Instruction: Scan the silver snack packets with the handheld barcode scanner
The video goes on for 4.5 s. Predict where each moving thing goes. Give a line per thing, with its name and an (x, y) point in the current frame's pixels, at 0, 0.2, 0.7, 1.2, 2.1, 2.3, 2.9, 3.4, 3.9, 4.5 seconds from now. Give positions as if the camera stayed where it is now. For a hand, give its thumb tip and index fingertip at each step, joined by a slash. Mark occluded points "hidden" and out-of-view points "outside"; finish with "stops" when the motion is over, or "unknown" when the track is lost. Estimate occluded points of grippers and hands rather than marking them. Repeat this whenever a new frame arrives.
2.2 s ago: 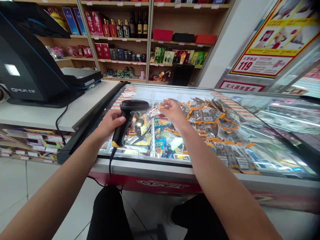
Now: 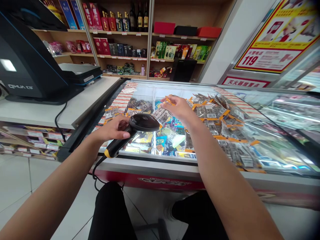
black handheld barcode scanner: (133, 129) (130, 116) (126, 111) (126, 111) (144, 108) (145, 110) (148, 118) (139, 103) (141, 104) (141, 105)
silver snack packet with orange edges: (162, 113) (154, 120) (121, 139) stops
silver snack packet with orange edges: hidden hidden hidden hidden (170, 112) (170, 107) (172, 98) (143, 120) hidden hidden
left hand: (132, 135)/(133, 132) (130, 121)/(130, 122) (128, 113)/(128, 116) (127, 113)/(127, 115) (148, 108)/(146, 111) (150, 110)/(147, 113) (153, 119)/(145, 122) (140, 99)/(141, 107) (142, 102)/(143, 108) (143, 104)/(143, 109)
right hand: (161, 104)/(160, 104) (159, 106)/(157, 105) (141, 140)/(144, 142) (158, 112)/(156, 105) (170, 116)/(173, 114) (168, 109)/(171, 106) (169, 100)/(172, 99) (147, 118)/(147, 117) (147, 121)/(145, 116) (176, 110)/(183, 106)

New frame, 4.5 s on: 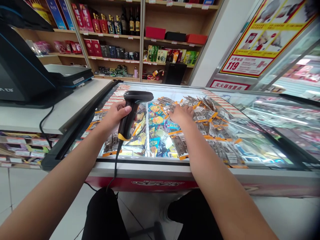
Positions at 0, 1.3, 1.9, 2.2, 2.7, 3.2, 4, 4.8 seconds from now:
black handheld barcode scanner: (132, 108) (131, 107) (132, 107) (133, 108) (135, 110) (135, 110) (135, 110) (139, 117)
silver snack packet with orange edges: (169, 110) (151, 117) (134, 134) (134, 134) hidden hidden hidden hidden
silver snack packet with orange edges: (173, 126) (173, 126) (173, 126) (172, 123) (160, 107) (156, 110) (141, 132) (141, 132)
silver snack packet with orange edges: hidden hidden hidden hidden hidden hidden (174, 115) (163, 96)
left hand: (133, 107)/(135, 112) (133, 107)/(134, 110) (134, 108)/(135, 110) (134, 109)/(134, 112) (135, 110)/(138, 114) (136, 110)/(139, 115) (136, 112)/(138, 115) (143, 120)/(141, 123)
right hand: (168, 112)/(174, 108) (154, 114)/(155, 107) (171, 116)/(173, 113) (169, 120)/(170, 117) (160, 102)/(164, 100) (157, 107)/(160, 102) (175, 111)/(176, 107) (162, 99)/(164, 103)

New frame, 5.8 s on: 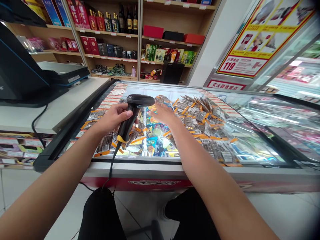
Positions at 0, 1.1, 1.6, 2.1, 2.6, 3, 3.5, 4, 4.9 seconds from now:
black handheld barcode scanner: (133, 112) (130, 107) (128, 103) (128, 102) (131, 108) (137, 123) (131, 109) (130, 107) (135, 112)
silver snack packet with orange edges: hidden (156, 97) (152, 101) (143, 127) (143, 127) hidden hidden hidden hidden
silver snack packet with orange edges: hidden hidden hidden hidden (165, 112) (163, 109) (153, 116) (147, 121) hidden
silver snack packet with orange edges: (176, 142) (176, 142) (176, 142) (176, 142) (176, 142) (176, 142) (176, 142) (176, 142) (164, 98)
left hand: (133, 112)/(136, 115) (131, 104)/(134, 111) (127, 98)/(133, 109) (126, 97)/(133, 107) (131, 106)/(135, 115) (141, 127)/(134, 129) (132, 107)/(134, 113) (131, 105)/(133, 112) (136, 112)/(137, 119)
right hand: (150, 112)/(154, 102) (154, 98)/(160, 102) (150, 105)/(154, 101) (152, 113)/(155, 118) (161, 107)/(167, 104) (160, 101)/(168, 101) (156, 107)/(160, 100) (153, 117)/(155, 119) (163, 94)/(169, 95)

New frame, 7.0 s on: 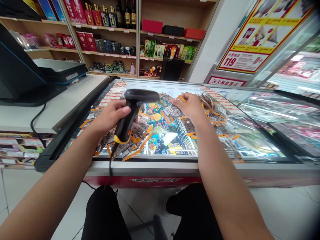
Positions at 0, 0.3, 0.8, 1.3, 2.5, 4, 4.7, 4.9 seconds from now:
black handheld barcode scanner: (133, 108) (137, 121) (135, 118) (135, 116) (134, 110) (138, 113) (136, 110) (135, 111)
silver snack packet with orange edges: (172, 111) (169, 110) (165, 118) (164, 119) (142, 125) hidden hidden hidden
silver snack packet with orange edges: (164, 100) (164, 100) (164, 100) (164, 100) (163, 98) (164, 93) (156, 121) (156, 121)
left hand: (132, 108)/(136, 113) (137, 129)/(137, 129) (137, 127)/(136, 125) (137, 123)/(136, 124) (137, 110)/(136, 115) (142, 122)/(137, 120) (139, 115)/(138, 117) (140, 115)/(137, 119)
right hand: (171, 101)/(177, 105) (165, 97)/(171, 105) (163, 99)/(162, 110) (166, 99)/(165, 107) (161, 101)/(164, 101) (159, 97)/(159, 101) (178, 103)/(180, 98) (183, 106)/(186, 98)

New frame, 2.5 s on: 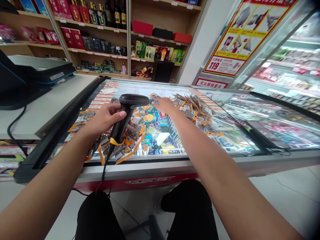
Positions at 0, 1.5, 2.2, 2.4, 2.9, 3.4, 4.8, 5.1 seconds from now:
black handheld barcode scanner: (126, 112) (130, 116) (128, 113) (127, 114) (128, 114) (130, 119) (130, 122) (130, 122)
silver snack packet with orange edges: (154, 100) (156, 96) (149, 123) (149, 123) (149, 123) (149, 123) hidden hidden
silver snack packet with orange edges: hidden hidden (171, 104) (172, 103) (161, 94) (156, 96) hidden hidden
left hand: (129, 113)/(129, 117) (135, 124)/(130, 122) (131, 117)/(131, 119) (133, 118)/(130, 122) (133, 122)/(129, 121) (134, 127)/(131, 124) (132, 130)/(129, 129) (132, 128)/(131, 127)
right hand: (153, 103)/(156, 102) (151, 98)/(151, 103) (169, 104)/(171, 99) (174, 107)/(177, 99) (159, 96)/(163, 97) (152, 99)/(157, 100) (156, 99)/(164, 101) (155, 102)/(164, 103)

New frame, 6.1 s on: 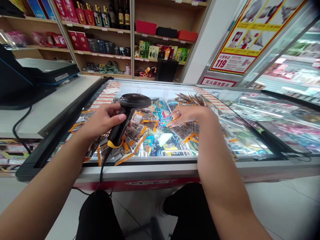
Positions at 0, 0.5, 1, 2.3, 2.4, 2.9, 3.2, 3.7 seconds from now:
black handheld barcode scanner: (126, 112) (128, 116) (131, 121) (126, 109) (126, 110) (130, 119) (130, 120) (128, 113)
silver snack packet with orange edges: (182, 129) (163, 101) (158, 102) (148, 122) (148, 122) hidden hidden hidden
silver snack packet with orange edges: hidden hidden hidden (172, 116) (169, 111) (161, 99) (160, 99) (147, 114)
right hand: (173, 126)/(172, 116) (166, 91)/(166, 92) (160, 90)/(163, 91) (170, 121)/(171, 116) (166, 114)/(170, 111) (158, 91)/(163, 94) (157, 91)/(161, 95) (151, 104)/(155, 111)

